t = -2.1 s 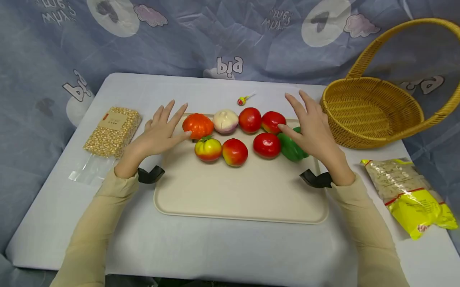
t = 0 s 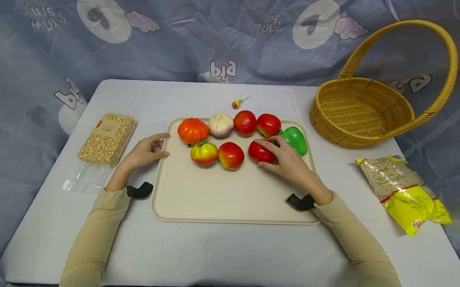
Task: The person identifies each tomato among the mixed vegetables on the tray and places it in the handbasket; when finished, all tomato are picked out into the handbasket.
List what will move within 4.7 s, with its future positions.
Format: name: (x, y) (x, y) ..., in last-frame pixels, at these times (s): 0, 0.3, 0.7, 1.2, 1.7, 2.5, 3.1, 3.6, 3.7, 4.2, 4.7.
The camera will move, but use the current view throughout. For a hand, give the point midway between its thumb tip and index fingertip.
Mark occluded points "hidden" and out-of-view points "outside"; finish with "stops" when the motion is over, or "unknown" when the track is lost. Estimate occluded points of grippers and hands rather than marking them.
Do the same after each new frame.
red tomato: (262, 151) (261, 151) (274, 137) (302, 111) (327, 92) (340, 96) (338, 99) (327, 103) stops
wicker handbasket: (362, 111) (362, 111) (362, 111) (362, 111) (362, 111) (362, 111) (362, 111) (357, 109) (352, 109) stops
right hand: (262, 153) (263, 153) (277, 140) (308, 109) (333, 86) (348, 91) (345, 95) (322, 101) (319, 104) (318, 102) (316, 99)

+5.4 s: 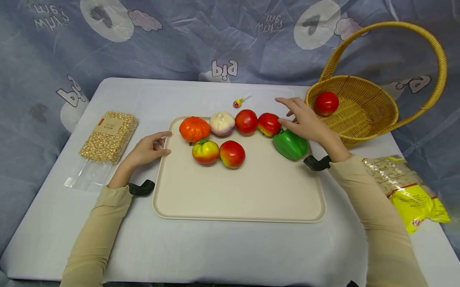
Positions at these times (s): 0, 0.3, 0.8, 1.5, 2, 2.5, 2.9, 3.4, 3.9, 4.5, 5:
red tomato with yellow patch: (269, 124) (269, 124) (269, 125) (277, 111) (295, 102) (315, 96) (326, 96) (325, 103) (328, 105) stops
right hand: (283, 110) (275, 115) (270, 124) (279, 110) (298, 99) (320, 92) (331, 91) (329, 100) (335, 103) (339, 101) (340, 101)

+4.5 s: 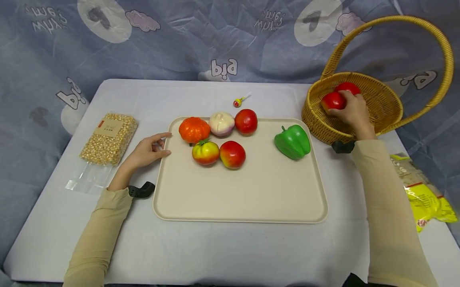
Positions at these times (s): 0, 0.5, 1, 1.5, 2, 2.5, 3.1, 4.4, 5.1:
right hand: (341, 99) (342, 99) (346, 99) (351, 99) (343, 102) (328, 103) (305, 106) (249, 119) (250, 123)

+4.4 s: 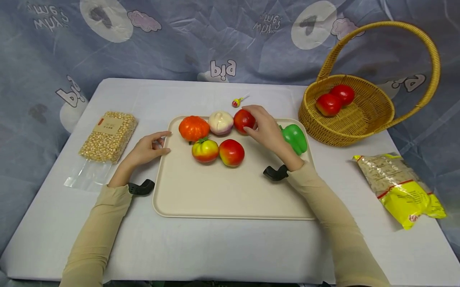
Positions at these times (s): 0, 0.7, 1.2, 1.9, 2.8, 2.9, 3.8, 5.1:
orange-red tomato: (244, 121) (248, 124) (248, 125) (267, 119) (316, 109) (321, 108) (331, 114) (323, 102)
right hand: (248, 118) (249, 122) (250, 125) (269, 119) (319, 107) (324, 106) (336, 112) (330, 99)

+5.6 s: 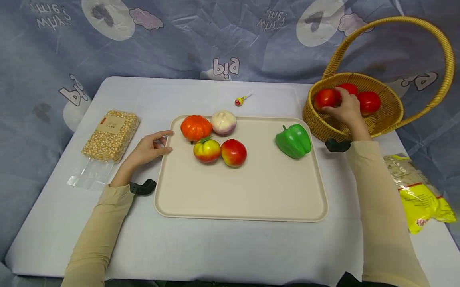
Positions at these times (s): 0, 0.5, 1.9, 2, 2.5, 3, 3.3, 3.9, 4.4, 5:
yellow-red tomato with green stem: (207, 151) (207, 151) (207, 151) (207, 151) (207, 151) (207, 151) (207, 151) (207, 151) (207, 151) (210, 163)
right hand: (335, 96) (342, 94) (317, 105) (312, 107) (293, 117) (267, 132) (253, 142) (239, 153) (236, 158) (240, 159)

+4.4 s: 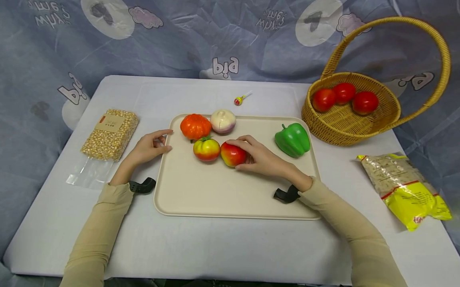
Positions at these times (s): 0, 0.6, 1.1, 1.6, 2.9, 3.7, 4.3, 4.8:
red and yellow tomato: (234, 153) (236, 155) (248, 150) (265, 138) (328, 101) (346, 103) (345, 108) (344, 110)
yellow-red tomato with green stem: (206, 149) (210, 162) (209, 192) stops
right hand: (236, 157) (239, 158) (250, 154) (268, 142) (332, 102) (352, 99) (352, 103) (350, 105)

